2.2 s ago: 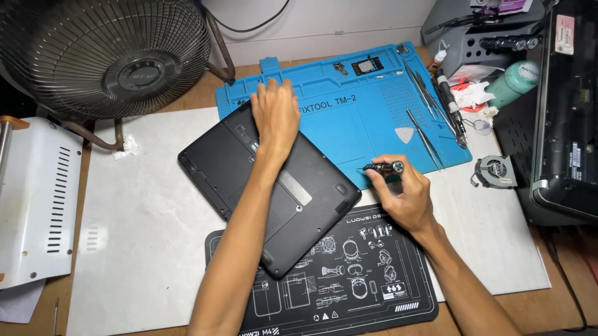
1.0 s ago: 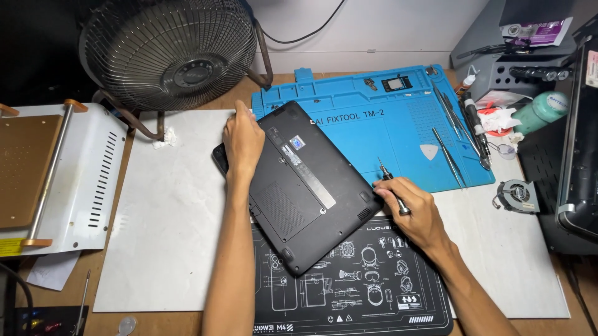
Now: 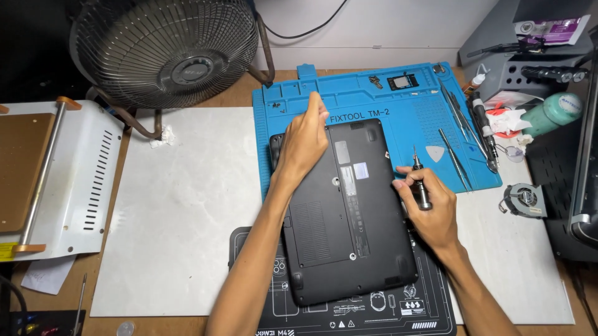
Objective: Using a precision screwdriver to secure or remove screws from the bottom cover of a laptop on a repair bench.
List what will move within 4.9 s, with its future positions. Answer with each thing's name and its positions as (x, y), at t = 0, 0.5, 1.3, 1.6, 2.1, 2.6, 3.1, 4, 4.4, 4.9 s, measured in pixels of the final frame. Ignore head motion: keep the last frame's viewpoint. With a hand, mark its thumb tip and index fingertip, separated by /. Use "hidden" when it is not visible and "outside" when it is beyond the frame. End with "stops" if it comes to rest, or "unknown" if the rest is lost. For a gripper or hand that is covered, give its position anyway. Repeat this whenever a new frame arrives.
black laptop: (342, 207) (350, 231) (349, 240) stops
black precision screwdriver: (420, 184) (418, 184) (421, 167) (387, 130) (358, 119) (356, 121) (355, 124) (356, 125) (357, 128) (353, 132)
left hand: (324, 113)/(325, 117) (329, 139)/(326, 141) (326, 149)/(324, 153) (327, 146)/(328, 151) (321, 144)/(323, 140) (320, 141)/(323, 139) (322, 141)/(323, 139) (329, 143)/(332, 140) (332, 147)/(334, 144) (331, 155)/(333, 152)
right hand: (395, 180)/(407, 189) (405, 177)/(401, 168) (408, 167)/(408, 159) (381, 129)/(377, 120) (351, 121)/(352, 112) (348, 125)/(347, 115) (344, 127)/(348, 116) (352, 134)/(385, 109) (349, 137)/(380, 114) (346, 139)/(373, 115)

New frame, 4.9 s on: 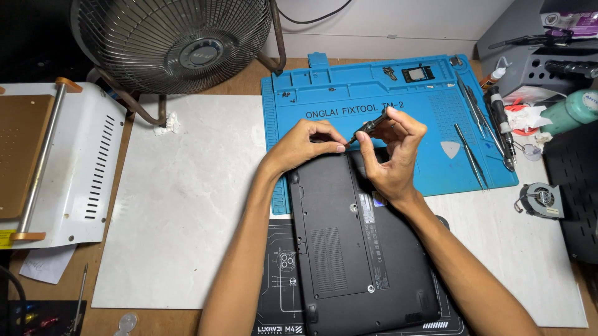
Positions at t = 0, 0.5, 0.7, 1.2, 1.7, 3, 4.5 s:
black precision screwdriver: (371, 125) (363, 132) (361, 133) (358, 134) (367, 127) (357, 135) (358, 130)
right hand: (362, 132)/(393, 108) (353, 140)/(373, 117) (351, 139)/(369, 118) (350, 141)/(366, 120) (357, 135)/(381, 109) (345, 143)/(365, 120) (356, 136)/(364, 117)

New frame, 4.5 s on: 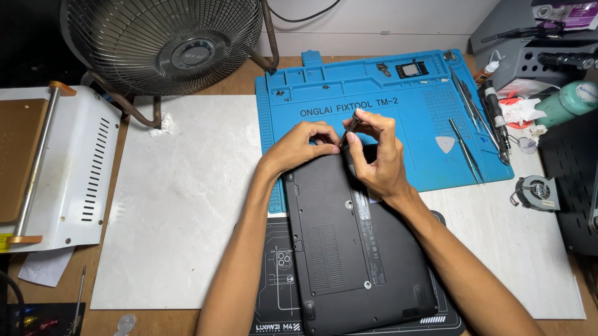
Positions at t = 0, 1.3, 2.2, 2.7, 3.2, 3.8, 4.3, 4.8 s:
right hand: (349, 133)/(357, 114) (346, 138)/(354, 117) (341, 142)/(353, 123) stops

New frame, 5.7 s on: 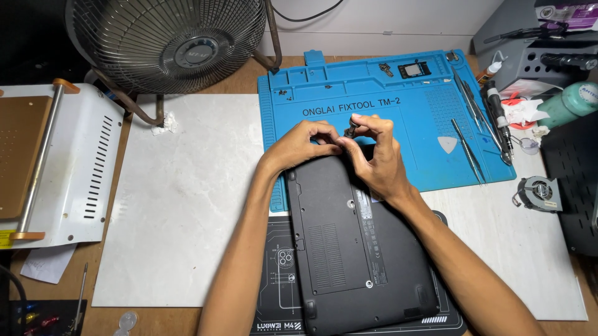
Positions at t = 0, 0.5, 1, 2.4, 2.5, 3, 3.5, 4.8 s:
black precision screwdriver: (350, 131) (350, 129) (350, 126) (356, 128) (363, 121) (379, 112) (377, 114) (307, 196)
left hand: (342, 152)/(344, 149) (343, 151)/(344, 148) (320, 170)/(325, 161) (331, 157)/(330, 156) (331, 148)/(331, 150) (330, 91)/(323, 95) (330, 95)/(323, 97) (300, 215)/(301, 208)
right hand: (342, 139)/(357, 117) (338, 138)/(342, 128) (339, 137)/(340, 128) (347, 130)/(350, 118) (358, 122)/(361, 109) (377, 107)/(379, 102) (374, 109)/(376, 103) (298, 213)/(310, 201)

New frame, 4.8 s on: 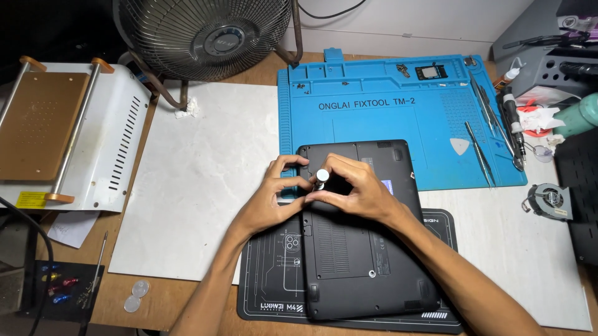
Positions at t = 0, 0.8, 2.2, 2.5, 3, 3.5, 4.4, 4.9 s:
black precision screwdriver: (320, 181) (317, 178) (308, 178) (311, 182) stops
right hand: (309, 197)/(322, 186) (307, 194)/(317, 183) (307, 191)/(304, 185) (306, 196)/(308, 186) (305, 196)/(308, 187) (306, 197)/(309, 185) (303, 199)/(303, 181) (302, 199)/(305, 186)

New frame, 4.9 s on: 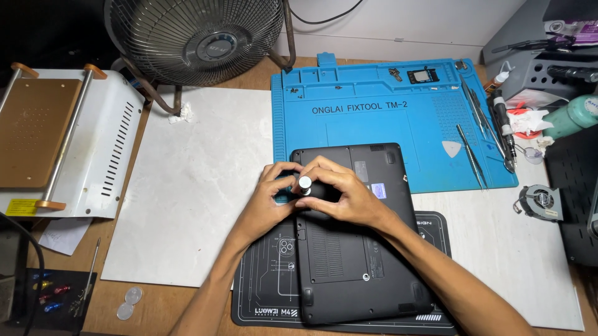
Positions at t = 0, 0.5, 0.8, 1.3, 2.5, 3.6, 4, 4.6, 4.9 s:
black precision screwdriver: (305, 187) (302, 188) (302, 183) (306, 181) (315, 174) (322, 164) (326, 158) (347, 132) (414, 125)
left hand: (307, 203)/(296, 199) (308, 205)/(300, 199) (308, 205)/(302, 199) (307, 206)/(305, 199) (311, 204)/(304, 197) (303, 183)/(304, 183) (305, 177)/(306, 177) (325, 158)/(324, 157) (381, 151)/(377, 148)
right hand: (295, 203)/(298, 190) (298, 203)/(298, 189) (303, 197)/(299, 187) (302, 194)/(299, 182) (304, 190)/(309, 182) (309, 176)/(308, 162) (315, 168)/(312, 154) (338, 143)/(339, 121) (404, 133)/(454, 101)

